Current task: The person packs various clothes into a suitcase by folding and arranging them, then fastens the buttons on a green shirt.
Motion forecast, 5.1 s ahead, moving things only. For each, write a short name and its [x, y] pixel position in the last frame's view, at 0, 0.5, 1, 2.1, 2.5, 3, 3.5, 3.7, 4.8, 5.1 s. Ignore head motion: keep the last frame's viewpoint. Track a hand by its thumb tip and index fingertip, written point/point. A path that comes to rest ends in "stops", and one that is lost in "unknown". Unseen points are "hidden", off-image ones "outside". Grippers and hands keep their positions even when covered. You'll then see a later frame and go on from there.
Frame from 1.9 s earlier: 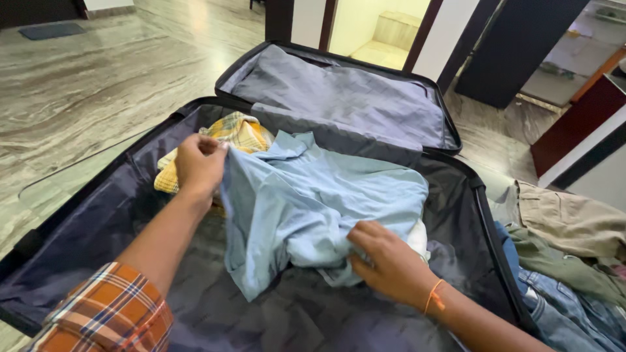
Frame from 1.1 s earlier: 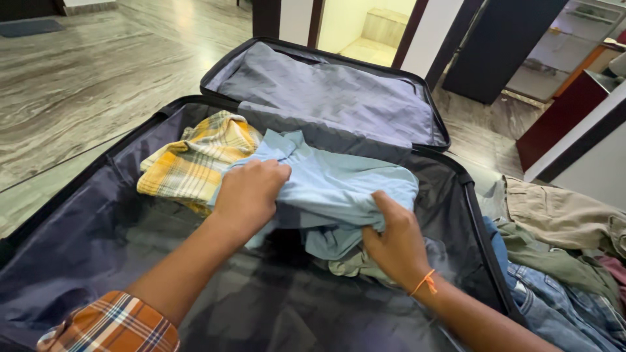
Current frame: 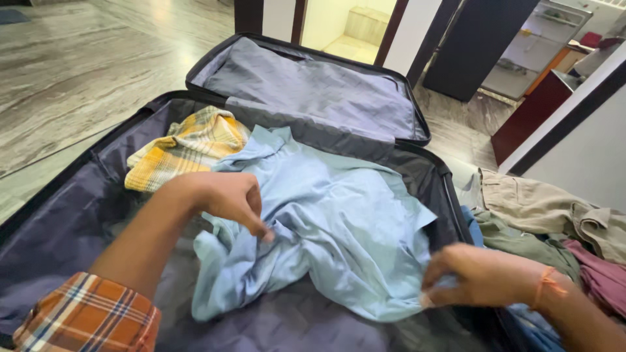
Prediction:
light blue shirt: [318, 225] [309, 226] [302, 231] [317, 223] [305, 215] [297, 207] [295, 220] [294, 220] [291, 225] [288, 238]
left hand: [255, 239]/[248, 228] [258, 177]/[251, 155] [247, 163]/[248, 155] [208, 140]/[211, 129] [185, 135]/[193, 121] [153, 138]/[158, 126] [170, 143]/[171, 137] [171, 144]/[170, 137] [144, 277]/[161, 263] [100, 307]/[123, 291]
right hand: [427, 302]/[428, 294] [319, 205]/[321, 201] [283, 148]/[281, 136] [365, 147]/[366, 144] [358, 160]/[358, 154] [409, 148]/[407, 140] [411, 256]/[415, 247] [447, 280]/[445, 269] [405, 295]/[384, 287] [442, 292]/[404, 286]

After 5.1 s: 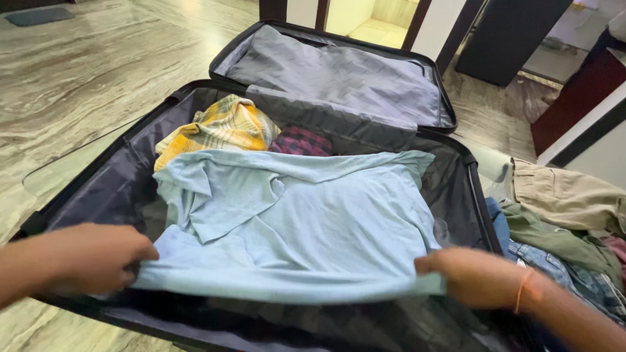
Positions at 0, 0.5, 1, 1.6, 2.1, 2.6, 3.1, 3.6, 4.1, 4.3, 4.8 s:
light blue shirt: [298, 223] [294, 180] [292, 185] [341, 183] [375, 188] [369, 187] [359, 179] [344, 176] [345, 184] [362, 178] [359, 181]
left hand: [126, 278]/[147, 266] [201, 146]/[198, 112] [188, 192]/[221, 165] [297, 164]/[303, 143] [334, 177]/[326, 141] [328, 187]/[308, 158] [318, 154]/[320, 128] [288, 132]/[291, 115] [300, 140]/[301, 127] [358, 156]/[369, 129] [343, 183]/[337, 168]
right hand: [452, 283]/[414, 276] [399, 166]/[397, 133] [281, 184]/[293, 146] [329, 145]/[301, 155] [464, 151]/[417, 160] [422, 153]/[456, 129] [382, 163]/[371, 153] [391, 165]/[391, 158] [388, 160]/[386, 152] [400, 156]/[394, 151] [367, 187]/[388, 172]

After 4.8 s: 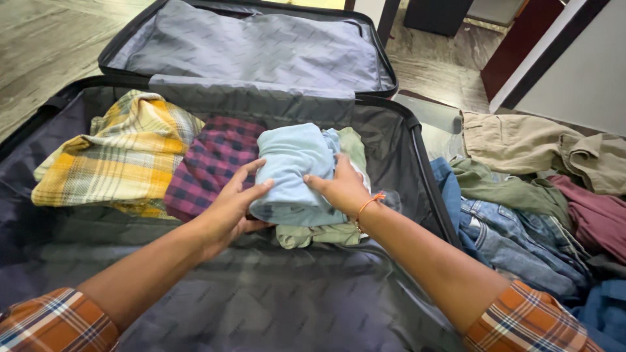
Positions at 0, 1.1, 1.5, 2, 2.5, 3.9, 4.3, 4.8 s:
light blue shirt: [296, 174] [284, 164] [349, 161] [355, 173] [364, 164] [355, 157] stops
dusty pink polo shirt: [594, 215] [594, 215] [594, 215] [594, 215] [594, 215] outside [279, 210] [271, 221]
left hand: [270, 183]/[266, 164] [271, 185]/[277, 165] [285, 217]/[286, 182] [286, 229]/[293, 199] [291, 245]/[307, 219] [279, 274]/[304, 250] [217, 134]/[230, 123] [212, 148]/[194, 134]
right hand: [305, 180]/[330, 157] [307, 161]/[313, 129] [384, 147]/[378, 120] [349, 155]/[355, 118] [319, 205]/[331, 155] outside [282, 81]/[266, 42] [280, 208]/[283, 188]

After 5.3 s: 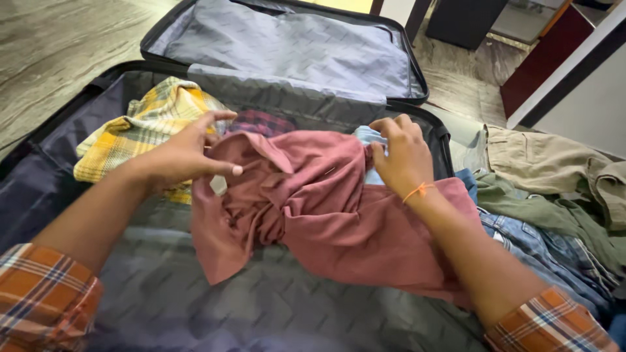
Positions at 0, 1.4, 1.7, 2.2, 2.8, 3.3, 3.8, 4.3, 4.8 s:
dusty pink polo shirt: [323, 210] [329, 207] [333, 207] [340, 204] [341, 208] [345, 211] [341, 217] stops
left hand: [236, 170]/[234, 118] [244, 196]/[242, 182] [270, 245]/[257, 222] [248, 215]/[241, 212] [258, 218]/[263, 218] [266, 177]/[269, 172] [286, 172]/[283, 177] [284, 161]/[283, 181] [286, 179]/[291, 178]
right hand: [371, 140]/[371, 127] [287, 276]/[273, 250] [281, 208]/[285, 208] [270, 219]/[285, 206] [268, 220]/[272, 213] [261, 255]/[266, 248] [291, 212]/[293, 202] [290, 207]/[288, 200] [308, 184]/[306, 173]

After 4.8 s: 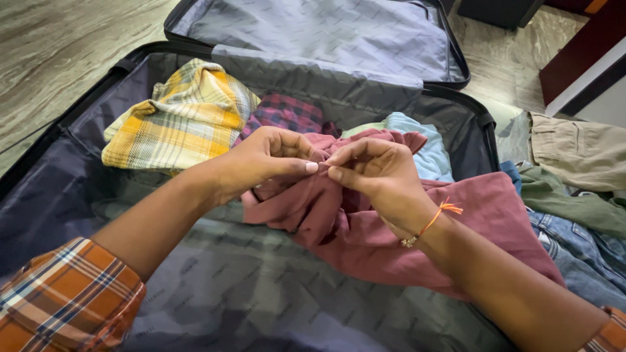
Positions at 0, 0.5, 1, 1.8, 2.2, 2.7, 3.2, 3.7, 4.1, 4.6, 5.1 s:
left hand: [313, 166]/[317, 165] [310, 167]/[318, 169] [314, 152]/[313, 154] [319, 171]/[325, 167] [322, 181]/[324, 170] [321, 182]/[329, 173] [323, 179]/[322, 171] [320, 171]/[329, 152] [318, 161]/[325, 148] [314, 152]/[309, 139] [313, 170]/[321, 156]
right hand: [336, 172]/[335, 160] [317, 194]/[318, 175] [308, 238]/[310, 222] [329, 180]/[331, 169] [327, 184]/[332, 157] [325, 186]/[344, 180] [335, 180]/[341, 173] [338, 179]/[338, 178] [336, 162]/[333, 143] [322, 183]/[329, 163] [335, 173]/[339, 160]

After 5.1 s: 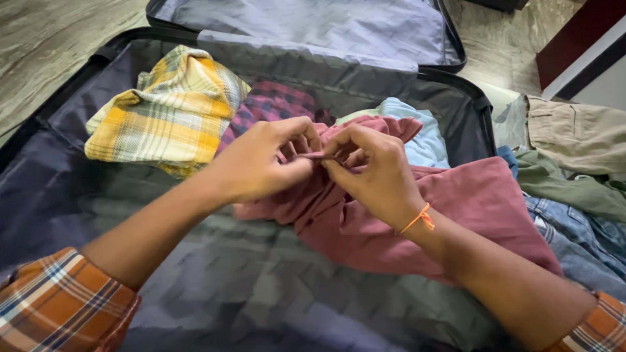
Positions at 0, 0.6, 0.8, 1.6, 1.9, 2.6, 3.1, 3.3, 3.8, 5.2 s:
left hand: [303, 159]/[312, 144] [302, 144]/[305, 156] [298, 142]/[307, 154] [308, 144]/[308, 150] [308, 146]/[311, 148] [315, 154]/[320, 143] [312, 160]/[318, 140] [314, 157]/[317, 139] [320, 152]/[318, 135] [320, 137]/[330, 138]
right hand: [327, 162]/[330, 148] [314, 174]/[311, 152] [313, 178]/[310, 167] [323, 167]/[317, 158] [325, 170]/[324, 165] [333, 155]/[331, 133] [337, 147]/[332, 138] [333, 155]/[325, 135] [331, 153]/[331, 137] [334, 157]/[332, 148]

